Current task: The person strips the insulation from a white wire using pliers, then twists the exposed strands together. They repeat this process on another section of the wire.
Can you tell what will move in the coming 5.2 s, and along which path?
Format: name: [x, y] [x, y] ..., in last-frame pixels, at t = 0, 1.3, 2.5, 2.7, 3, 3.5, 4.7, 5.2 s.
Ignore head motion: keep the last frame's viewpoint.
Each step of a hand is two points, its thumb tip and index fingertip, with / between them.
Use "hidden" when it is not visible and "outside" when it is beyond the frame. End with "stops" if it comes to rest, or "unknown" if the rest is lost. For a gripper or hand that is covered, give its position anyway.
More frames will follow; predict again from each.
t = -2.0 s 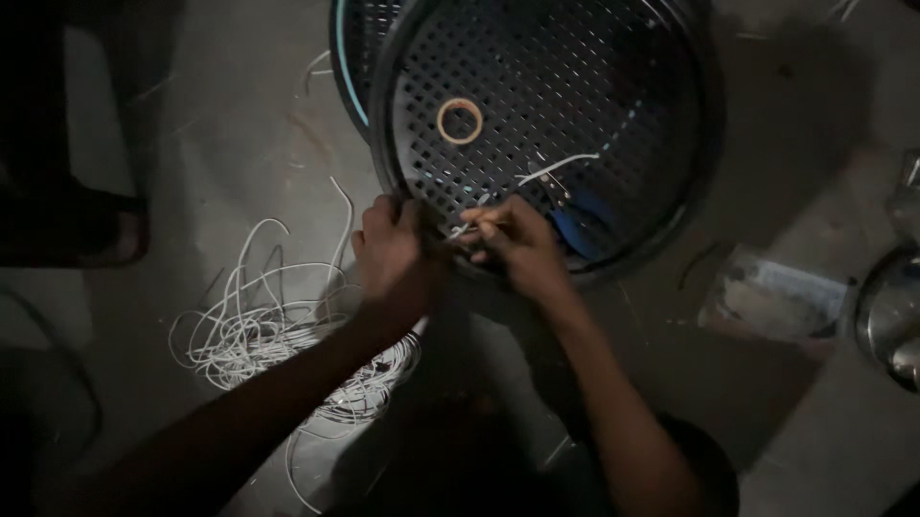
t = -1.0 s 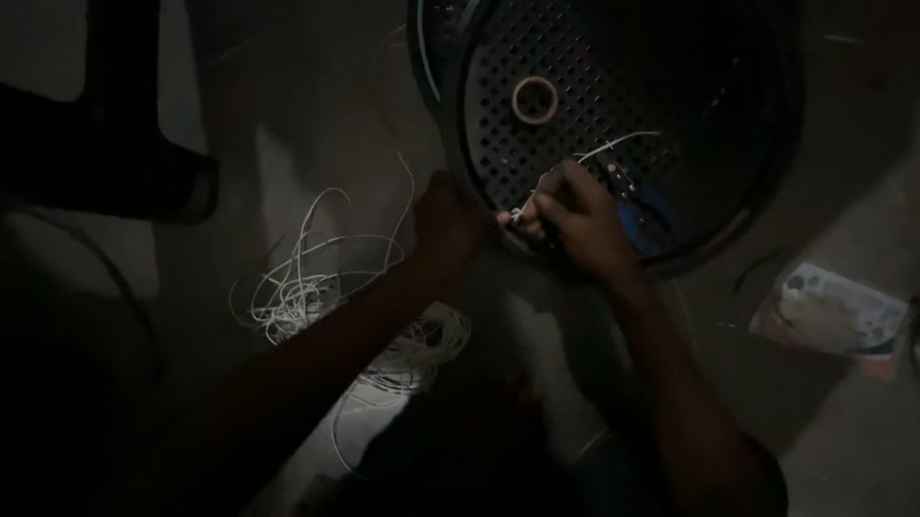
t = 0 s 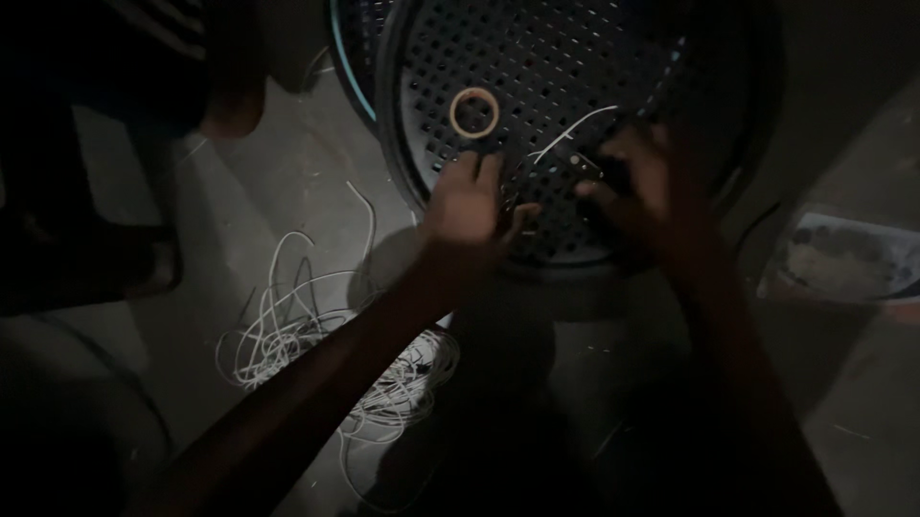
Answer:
blue-handled pliers: [604, 175] [654, 181] stops
short spliced white wire: [520, 172] [544, 166] [532, 175] [536, 175] [518, 184] stops
left hand: [534, 209]/[494, 163] [504, 221]/[513, 186] [493, 209]/[495, 183] [502, 207]/[519, 181] [481, 203]/[500, 184] [489, 218]/[505, 196] [491, 223]/[489, 206] [481, 220]/[492, 207]
right hand: [585, 188]/[606, 151] [547, 139]/[558, 129] [545, 143]/[567, 140] [546, 141]/[568, 143] [532, 173]/[538, 159] [531, 182]/[522, 172] [539, 189]/[522, 170] [537, 191]/[523, 171]

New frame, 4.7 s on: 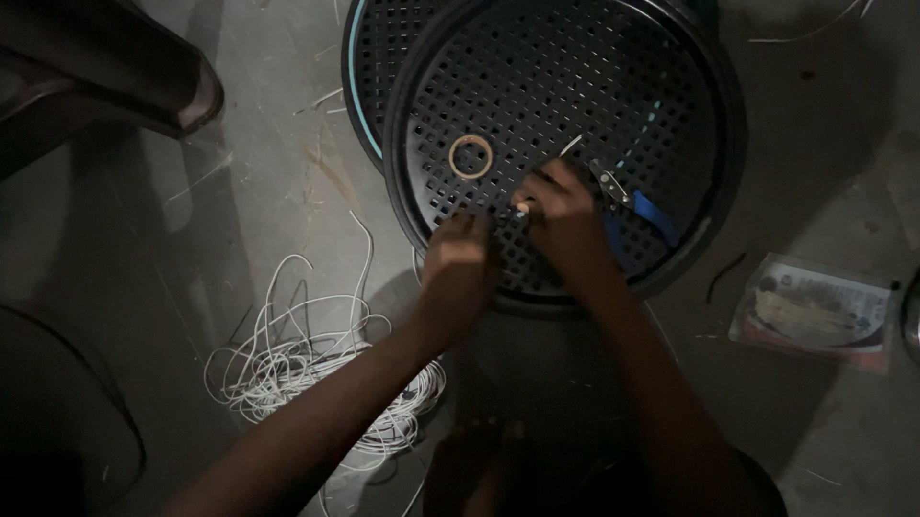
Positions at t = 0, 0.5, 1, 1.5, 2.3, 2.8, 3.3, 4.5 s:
round black perforated tray: [563, 144] [563, 144] [563, 144] [593, 135] [575, 153] [568, 154] [567, 147] [551, 151]
short spliced white wire: [513, 215] [523, 214] [599, 218] [646, 224] [604, 224] [583, 211] stops
white cable tie: hidden hidden hidden hidden hidden [646, 256] [608, 196] [590, 211]
left hand: [492, 245]/[491, 230] [482, 243]/[493, 232] [482, 231]/[465, 196] [506, 233]/[424, 192] [501, 239]/[418, 204] [473, 213]/[400, 203] [416, 176]/[447, 172] [515, 439]/[515, 417]
right hand: [538, 216]/[523, 198] [536, 218]/[524, 199] [730, 212]/[733, 207] [830, 316]/[831, 303] [653, 304]/[670, 292] [708, 220]/[722, 211] [654, 210]/[664, 214] [629, 213]/[637, 214]

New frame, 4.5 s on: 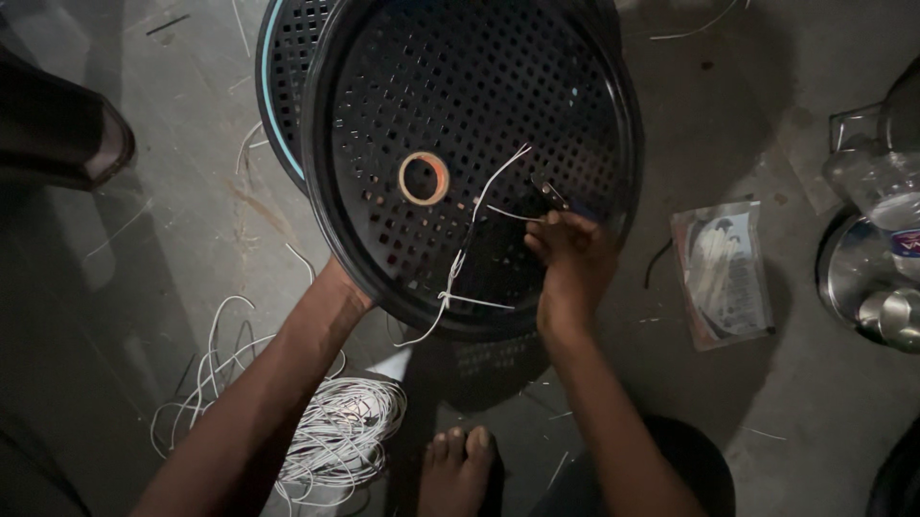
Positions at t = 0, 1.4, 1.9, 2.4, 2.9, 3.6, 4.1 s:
round black perforated tray: [471, 155] [481, 168] [481, 167] [483, 169] stops
short spliced white wire: [470, 233] [470, 233] [470, 233] [470, 233] [470, 233] [471, 204] [475, 190]
white cable tie: [513, 215] [526, 225] [519, 226] [494, 222] [479, 217] [487, 210] [493, 204]
left hand: [477, 449]/[474, 427] [379, 201]/[405, 201] [376, 192]/[409, 201] [331, 185]/[374, 177] [433, 210]/[445, 182] [467, 207]/[481, 186] [475, 210]/[483, 200]
right hand: [550, 213]/[559, 213] [562, 229]/[573, 225] [561, 234]/[570, 227] [529, 221]/[538, 222] [500, 221]/[511, 221] [504, 220]/[514, 215] [501, 214]/[501, 211]

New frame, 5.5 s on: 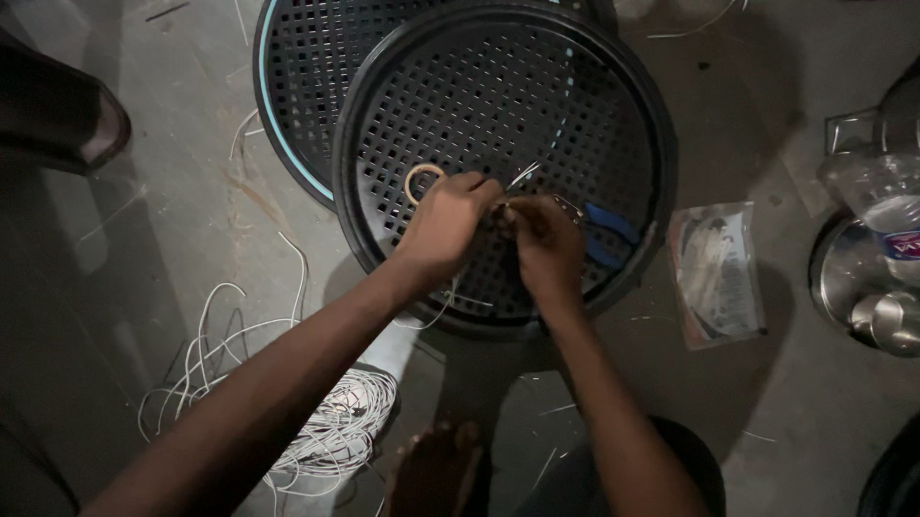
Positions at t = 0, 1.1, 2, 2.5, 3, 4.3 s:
blue-handled pliers: [595, 230] [595, 230] [595, 230] [595, 230] [595, 230] [575, 231]
short spliced white wire: [500, 200] [501, 198] [484, 215] [484, 213] [483, 213] [490, 216]
white cable tie: [500, 205] [504, 206] [490, 209] [487, 213] [485, 208] [478, 190]
left hand: [485, 212]/[493, 199] [486, 220]/[502, 207] [470, 222]/[477, 194] [470, 216]/[478, 202] [484, 223]/[473, 210] [480, 198]/[471, 191]
right hand: [511, 215]/[507, 209] [514, 214]/[509, 216] [521, 204]/[533, 205] [512, 203]/[522, 203] [507, 222]/[508, 212] [598, 198]/[555, 201]

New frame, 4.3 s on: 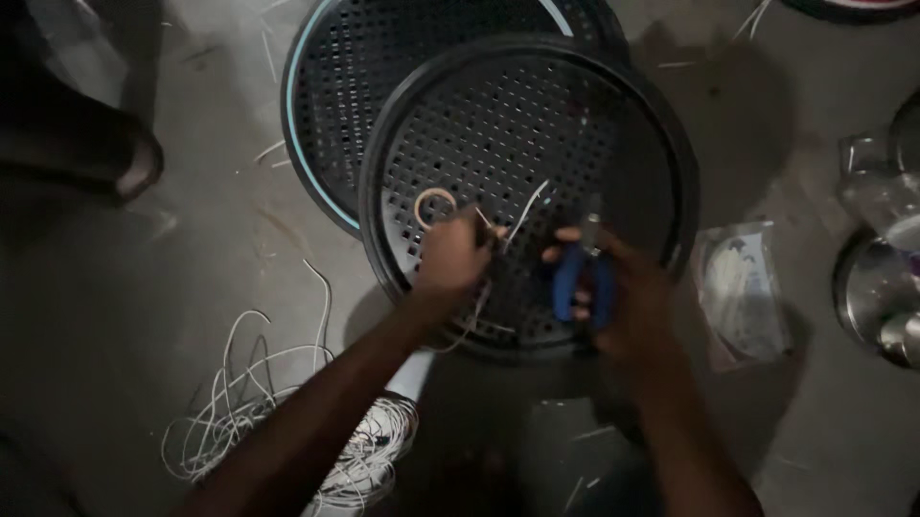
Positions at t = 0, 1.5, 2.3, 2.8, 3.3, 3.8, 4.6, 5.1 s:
blue-handled pliers: [586, 270] [501, 287] [525, 377] [500, 373] [483, 371] [471, 375] [472, 363] [599, 252]
short spliced white wire: [503, 253] [505, 245] [503, 260] [501, 259] [500, 269] [484, 269] [482, 266] [483, 261]
white cable tie: [492, 228] [499, 234] [499, 248] stops
white cable tie: [493, 325] hidden [487, 347] [469, 323] [449, 320] stops
left hand: [493, 235]/[485, 227] [490, 230]/[490, 240] [488, 326]/[479, 332] [450, 287]/[446, 293] [453, 310]/[444, 318] [440, 308]/[428, 317] [436, 303]/[427, 312] [289, 245]/[275, 243]
right hand: [609, 237]/[566, 239] [503, 262]/[486, 272] [514, 356]/[510, 361] [500, 353]/[478, 363] [474, 347]/[463, 357] [461, 345]/[449, 362] [461, 334]/[450, 355] [592, 248]/[594, 227]

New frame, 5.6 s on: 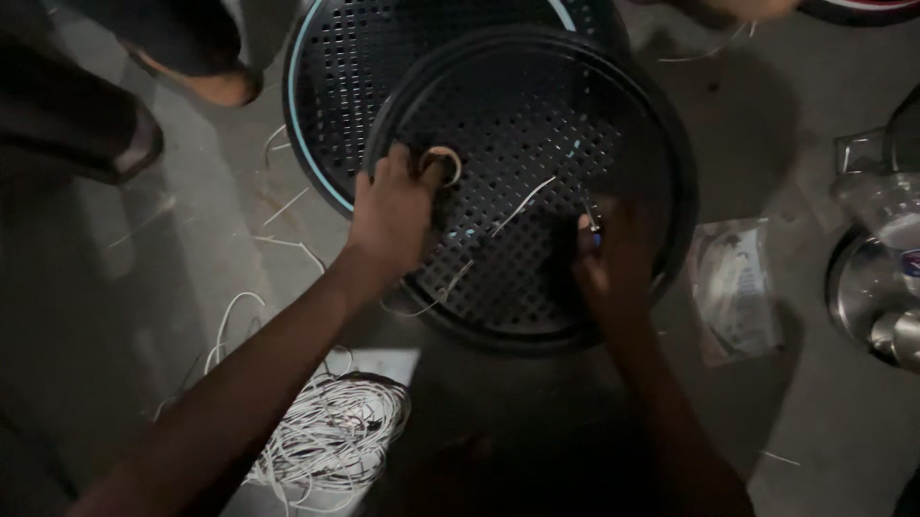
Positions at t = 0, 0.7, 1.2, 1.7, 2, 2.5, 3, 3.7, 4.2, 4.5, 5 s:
blue-handled pliers: [594, 230] [596, 213] [592, 215] [548, 213] [510, 235] [510, 236] [533, 228] [536, 228] [572, 230] stops
roll of tape: [440, 167] [188, 192] stops
left hand: [415, 223]/[433, 162] [320, 256]/[316, 202] [445, 272]/[467, 241] [454, 264]/[470, 241] [460, 263]/[462, 255] [454, 274]/[455, 260] [445, 282]/[456, 261] [457, 271]/[453, 260] [454, 267]/[446, 256] [461, 267]/[445, 257] [453, 275]/[454, 236]
right hand: [584, 221]/[594, 207] [584, 228]/[623, 188] [588, 233]/[625, 176] [536, 234]/[524, 202] [512, 272]/[484, 236] [513, 270]/[490, 234] [529, 253]/[527, 215] [518, 240]/[527, 219] [481, 254]/[478, 236] [483, 252]/[480, 236] [489, 260]/[479, 232]

